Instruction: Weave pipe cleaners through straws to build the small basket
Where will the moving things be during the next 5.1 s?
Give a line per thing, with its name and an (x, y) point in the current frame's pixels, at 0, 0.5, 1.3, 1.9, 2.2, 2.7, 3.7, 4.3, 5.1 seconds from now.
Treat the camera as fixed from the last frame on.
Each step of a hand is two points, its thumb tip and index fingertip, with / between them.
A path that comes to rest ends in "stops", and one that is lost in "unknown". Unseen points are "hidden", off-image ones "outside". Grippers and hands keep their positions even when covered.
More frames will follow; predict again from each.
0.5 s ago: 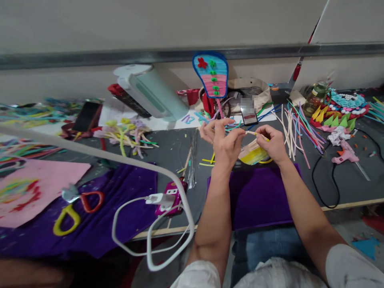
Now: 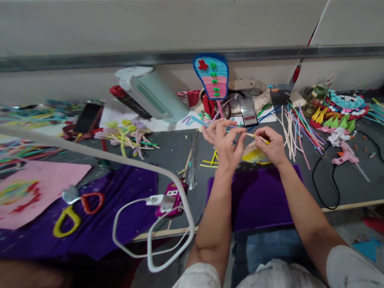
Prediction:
yellow and peach woven pipe-cleaner piece with blue stem: (254, 152) (253, 155) (254, 154) (255, 150) (252, 141) (241, 141) (247, 135) (262, 137) (258, 144)
left hand: (246, 133)/(244, 134) (247, 136)/(248, 138) (246, 133)/(245, 135) (245, 133)/(240, 131) (255, 135)/(256, 136) (255, 135)/(255, 141) (260, 144)/(256, 152) (258, 140)/(260, 141) (256, 137)/(259, 139)
right hand: (256, 138)/(255, 138) (255, 136)/(256, 138) (254, 139)/(255, 139) (260, 132)/(260, 133) (258, 137)/(255, 135) (256, 135)/(253, 135) (256, 140)/(259, 141) (264, 132)/(267, 132) (262, 129)/(262, 131)

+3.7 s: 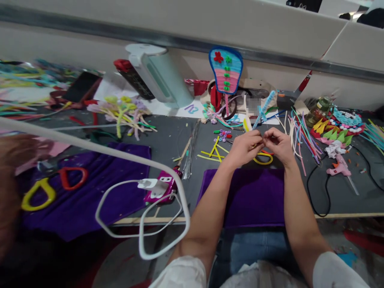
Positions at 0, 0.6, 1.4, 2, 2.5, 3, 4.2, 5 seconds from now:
yellow and peach woven pipe-cleaner piece with blue stem: (253, 133) (267, 138) (263, 144) (260, 140) (263, 119) (259, 140) (259, 145) (262, 150)
left hand: (265, 144)/(259, 151) (264, 140)/(265, 141) (264, 137)/(264, 139) (260, 133)/(260, 134) (260, 133)/(260, 126) unknown
right hand: (262, 140)/(264, 141) (271, 133)/(272, 134) (270, 130)/(269, 131) (268, 128)/(268, 126) (271, 127)/(269, 129) (275, 130)/(273, 130) (278, 128)/(273, 133) (279, 129)/(276, 134)

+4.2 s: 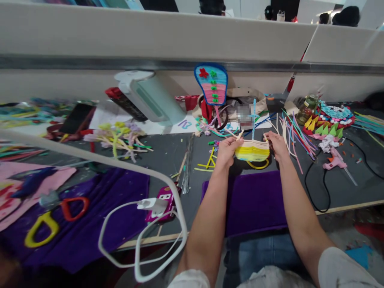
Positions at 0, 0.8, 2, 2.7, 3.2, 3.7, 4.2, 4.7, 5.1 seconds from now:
yellow and peach woven pipe-cleaner piece with blue stem: (252, 150) (256, 155) (248, 156) (261, 161) (259, 159) (258, 165) (261, 166) (250, 165) (261, 164)
left hand: (245, 140)/(242, 141) (250, 145)/(248, 144) (239, 137)/(239, 139) (256, 146)/(255, 147) (252, 141)/(252, 140) (256, 145)/(255, 144) (257, 144)/(256, 147) (258, 150)/(259, 151) (255, 142)/(254, 143)
right hand: (268, 131)/(265, 136) (269, 131)/(268, 137) (283, 125)/(280, 127) (257, 135)/(259, 138) (255, 137)/(256, 140) (254, 139)/(256, 139) (254, 137)/(261, 137) (258, 140)/(260, 141) (258, 135)/(261, 138)

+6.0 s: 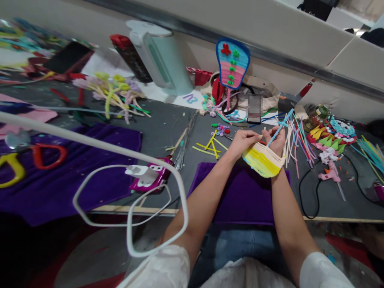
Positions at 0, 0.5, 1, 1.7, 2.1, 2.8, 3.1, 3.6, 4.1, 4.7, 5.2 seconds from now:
right hand: (263, 131)/(270, 130) (263, 133)/(263, 131) (263, 133)/(263, 135) (263, 135)/(263, 135) (264, 135)/(266, 136) (264, 132)/(267, 132) (266, 133)/(266, 136) (267, 136)/(266, 137) unknown

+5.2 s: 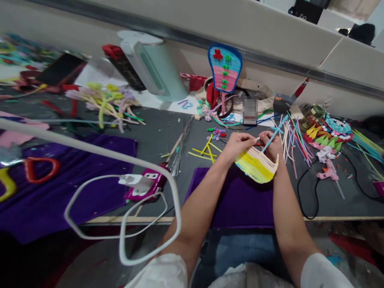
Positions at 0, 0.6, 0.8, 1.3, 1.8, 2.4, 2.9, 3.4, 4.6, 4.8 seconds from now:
yellow and peach woven pipe-cleaner piece with blue stem: (257, 164) (256, 165) (257, 164) (243, 154) (252, 165) (253, 165) (260, 164) (256, 150) (254, 154) (255, 157)
left hand: (258, 142)/(257, 144) (258, 143)/(256, 145) (257, 143)/(256, 145) (258, 144)/(257, 147) (257, 146)/(257, 145) (259, 145)/(258, 146) (261, 142)/(258, 145) (250, 132)/(247, 133) (247, 133)/(247, 138) (247, 132)/(248, 139)
right hand: (260, 135)/(261, 137) (260, 135)/(261, 138) (259, 135)/(262, 140) (261, 138)/(260, 140) (262, 138)/(261, 139) (262, 136)/(263, 138) (260, 134)/(262, 137) (272, 128)/(266, 134) (266, 135)/(266, 138) (263, 138)/(263, 140)

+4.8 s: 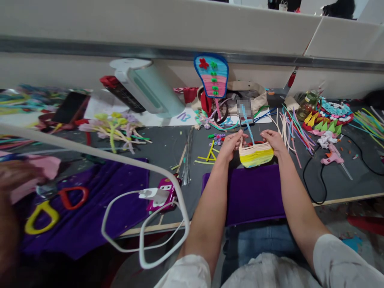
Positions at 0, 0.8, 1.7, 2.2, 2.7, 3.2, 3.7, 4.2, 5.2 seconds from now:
yellow and peach woven pipe-cleaner piece with blue stem: (256, 154) (254, 156) (257, 137) (260, 131) (261, 131) (259, 130) (259, 126) (253, 136) (248, 141)
left hand: (244, 131)/(247, 137) (245, 130)/(246, 135) (225, 127)/(233, 124) (227, 129)/(230, 123) (228, 130)/(232, 125) (226, 130)/(229, 125) (232, 127)/(239, 127) (247, 139)/(246, 133) (236, 128)/(237, 131)
right hand: (260, 134)/(262, 136) (257, 135)/(256, 136) (267, 129)/(267, 127) (262, 136)/(262, 129) (263, 136)/(264, 129) (267, 130)/(267, 128) (263, 132)/(266, 129) (267, 128)/(265, 127) (255, 137)/(254, 133)

